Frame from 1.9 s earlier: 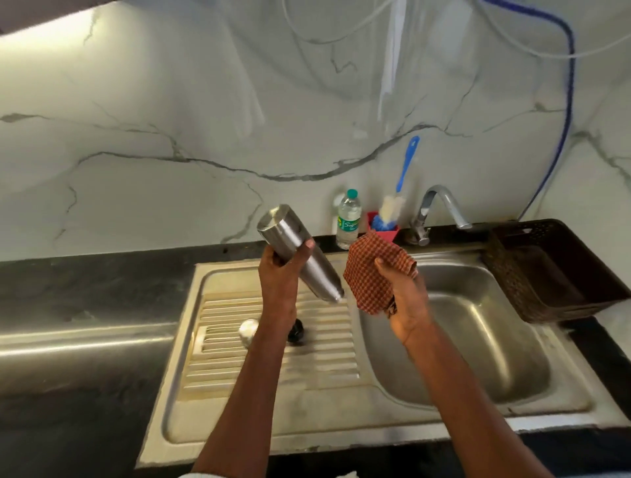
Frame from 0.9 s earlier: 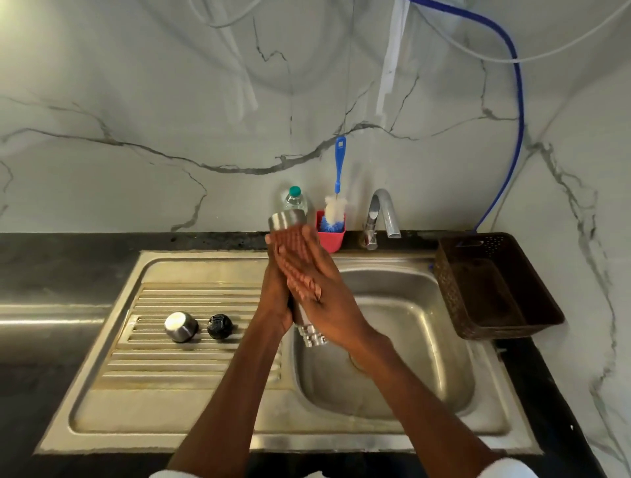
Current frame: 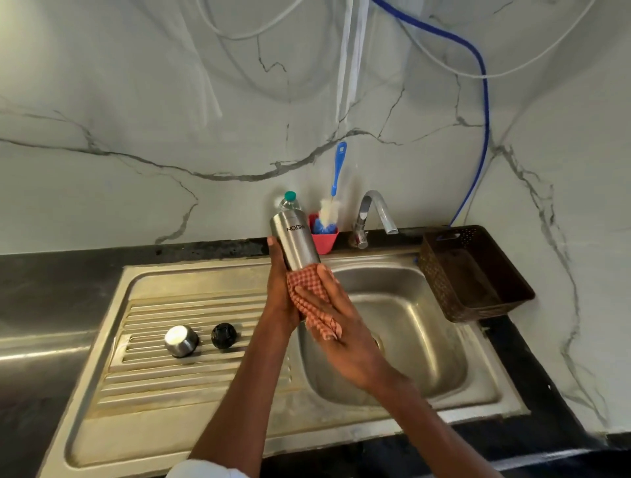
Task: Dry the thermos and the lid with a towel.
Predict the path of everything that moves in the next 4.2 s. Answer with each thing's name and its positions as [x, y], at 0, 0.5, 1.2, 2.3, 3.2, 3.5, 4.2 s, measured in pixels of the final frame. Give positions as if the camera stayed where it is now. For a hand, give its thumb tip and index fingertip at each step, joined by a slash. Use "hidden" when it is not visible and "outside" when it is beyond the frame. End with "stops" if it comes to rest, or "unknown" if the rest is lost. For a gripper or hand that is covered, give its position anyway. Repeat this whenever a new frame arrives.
stainless steel thermos: [303, 261] [340, 277] [336, 278] [347, 276] [346, 266] [331, 272] [343, 275]
red checkered towel: [313, 299] [342, 252] [345, 256] [350, 223] [355, 221] [342, 256] [346, 230]
left hand: [279, 239]/[312, 248] [319, 233]/[346, 239] [310, 231]/[336, 240] [329, 238]/[345, 242] [331, 236]/[351, 239] [314, 240]/[332, 245] [330, 227]/[348, 233]
right hand: [308, 319]/[304, 281] [334, 269]/[348, 223] [337, 273]/[343, 230] [337, 233]/[351, 204] [343, 230]/[353, 202] [329, 273]/[341, 231] [335, 241]/[349, 209]

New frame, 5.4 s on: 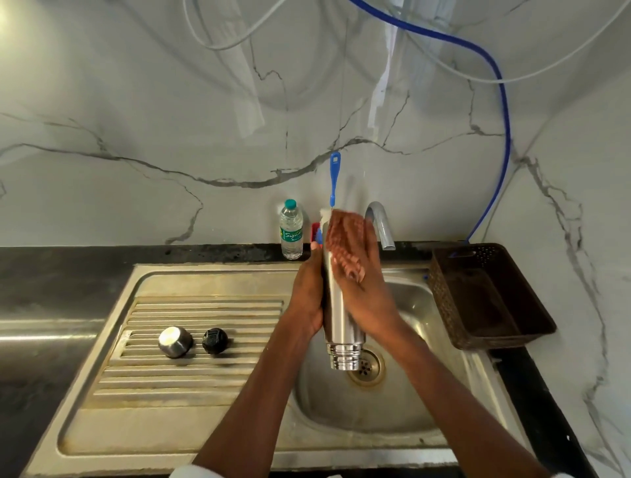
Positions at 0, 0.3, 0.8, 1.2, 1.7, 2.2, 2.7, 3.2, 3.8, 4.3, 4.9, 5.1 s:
stainless steel thermos: [338, 292] [331, 281] [338, 282] [324, 267] [341, 264] [344, 272] [322, 248] [344, 263] [340, 266] [321, 252] [297, 252] [305, 244]
red checkered towel: [346, 243] [343, 244] [348, 223] [341, 268] [368, 214] [354, 232] [349, 266] [368, 199] [344, 233] [351, 249] [342, 288] [350, 308]
left hand: [322, 243]/[346, 250] [317, 227]/[338, 234] [318, 232]/[344, 235] [315, 215]/[329, 231] [326, 224]/[349, 233] [323, 230]/[354, 231] [322, 207]/[327, 225] [321, 233]/[352, 239] [319, 232]/[343, 234] [316, 220]/[326, 230] [296, 234]/[284, 247] [303, 225]/[294, 226]
right hand: [330, 260]/[347, 219] [327, 253]/[334, 225] [330, 232]/[350, 200] [323, 284]/[338, 243] [349, 220]/[343, 219] [336, 245]/[357, 206] [335, 266]/[341, 239] [352, 204]/[346, 204] [328, 247]/[344, 204] [334, 250]/[330, 242] [322, 299]/[329, 272] [339, 283]/[334, 286]

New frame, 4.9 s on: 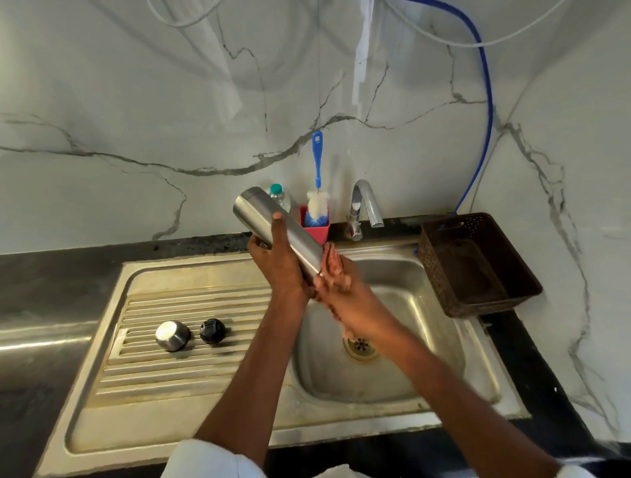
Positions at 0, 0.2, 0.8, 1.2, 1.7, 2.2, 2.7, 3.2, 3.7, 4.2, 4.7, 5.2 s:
stainless steel thermos: [286, 237] [293, 227] [298, 233] [304, 229] [295, 247] [298, 244] [301, 249] [297, 256] [301, 255] [291, 249] [278, 275] [296, 299]
red checkered towel: [332, 268] [342, 287] [354, 280] [358, 276] [343, 270] [343, 270] [347, 275] [341, 275] [346, 274] [357, 291] [325, 296] [305, 262]
left hand: [283, 217]/[272, 232] [288, 208]/[280, 210] [304, 215]/[296, 214] [328, 229]/[312, 218] [317, 237]/[302, 235] [324, 231]/[308, 230] [326, 234]/[309, 235] [318, 236]/[302, 244] [324, 234]/[305, 241] [294, 238]/[285, 229] [265, 253]/[275, 264] [315, 308]/[297, 277]
right hand: [313, 280]/[319, 253] [329, 263]/[324, 267] [335, 260]/[333, 258] [332, 283]/[333, 256] [340, 298]/[343, 249] [344, 300]/[350, 254] [346, 296]/[356, 260] [349, 292]/[354, 258] [343, 297]/[352, 265] [339, 285]/[333, 280] [325, 329]/[312, 283] [316, 276]/[289, 247]

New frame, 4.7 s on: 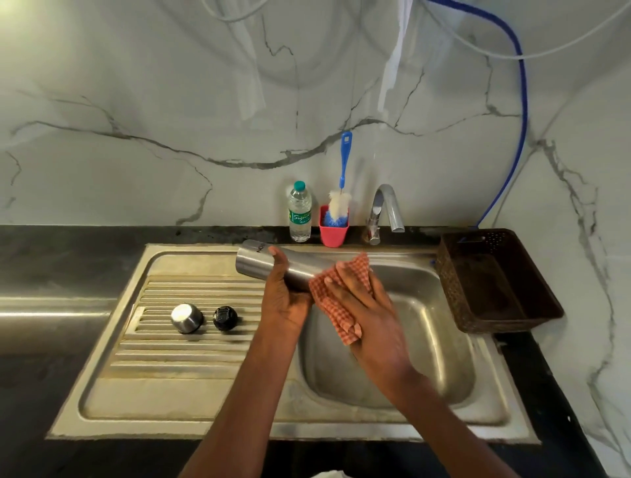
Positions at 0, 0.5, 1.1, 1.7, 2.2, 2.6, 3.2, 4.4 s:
stainless steel thermos: [296, 270] [310, 296] [297, 272] [318, 283] [297, 285] [294, 273] [235, 288] [113, 350]
red checkered towel: [341, 295] [326, 259] [308, 251] [329, 241] [317, 252] [316, 327] [320, 338] [176, 343]
left hand: [287, 246]/[293, 259] [329, 306]/[314, 273] [325, 289]/[303, 253] [333, 306]/[322, 265] [272, 238]/[280, 238] [291, 230]/[276, 228] [210, 282]/[194, 295] [153, 375]/[113, 346]
right hand: [338, 327]/[329, 281] [334, 274]/[311, 243] [305, 266]/[301, 222] [322, 240]/[319, 244] [295, 235]/[286, 246] [325, 253]/[299, 279] [336, 301]/[324, 317] [168, 321]/[180, 321]

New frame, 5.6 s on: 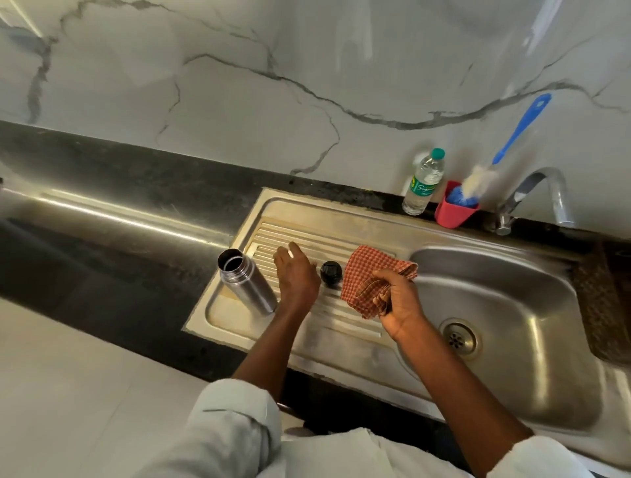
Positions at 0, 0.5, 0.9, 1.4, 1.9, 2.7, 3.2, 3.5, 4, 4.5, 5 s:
red checkered towel: [373, 280] [398, 271] [455, 288] [513, 305] [535, 294] [472, 267] [481, 263] [498, 284] [477, 271] [452, 253] [473, 272]
steel thermos cup lid: [290, 252] [320, 241] [383, 255] [442, 260] [441, 266] [455, 253] [463, 262] [474, 262] [430, 233] [438, 248] [448, 256]
left hand: [312, 267]/[291, 247] [343, 242]/[320, 235] [378, 235]/[394, 245] [442, 253]/[453, 255] [440, 251]/[453, 259] [472, 221]/[496, 240] [474, 235]/[505, 255] [482, 228]/[502, 248] [453, 231]/[456, 231] [439, 217]/[472, 237] [442, 223]/[466, 240]
right hand: [370, 276]/[370, 269] [395, 266]/[396, 258] [454, 282]/[454, 274] [516, 299]/[507, 293] [534, 288]/[544, 280] [485, 293]/[482, 232] [490, 284]/[482, 235] [496, 272]/[484, 259] [479, 271]/[466, 260] [460, 272]/[462, 218] [472, 270]/[460, 239]

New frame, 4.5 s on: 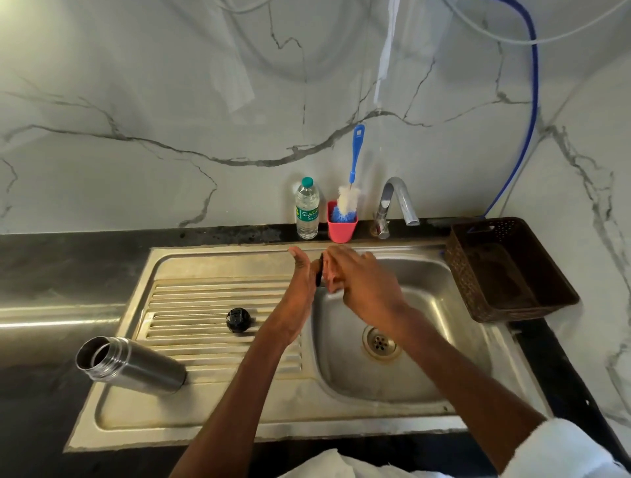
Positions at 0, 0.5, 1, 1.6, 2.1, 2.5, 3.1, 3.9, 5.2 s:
red checkered towel: [331, 273] [354, 285] [329, 301] [335, 274] [332, 266] [344, 274] [342, 272] [342, 277] [320, 274]
steel thermos cup lid: [322, 270] [331, 276] [317, 263] [324, 271] [324, 270] [324, 270] [317, 273] [320, 248] [313, 264]
left hand: [302, 247]/[344, 254] [301, 254]/[339, 258] [295, 255]/[337, 256] [285, 251]/[324, 254] [303, 246]/[342, 243] [278, 247]/[326, 251] [286, 252]/[324, 264] [275, 239]/[326, 240] [299, 241]/[338, 240]
right hand: [342, 289]/[330, 239] [351, 284]/[336, 258] [328, 290]/[321, 277] [342, 296]/[342, 241] [334, 286]/[321, 237] [337, 264]/[320, 251] [347, 270]/[339, 249] [336, 273]/[325, 264] [334, 296]/[330, 238]

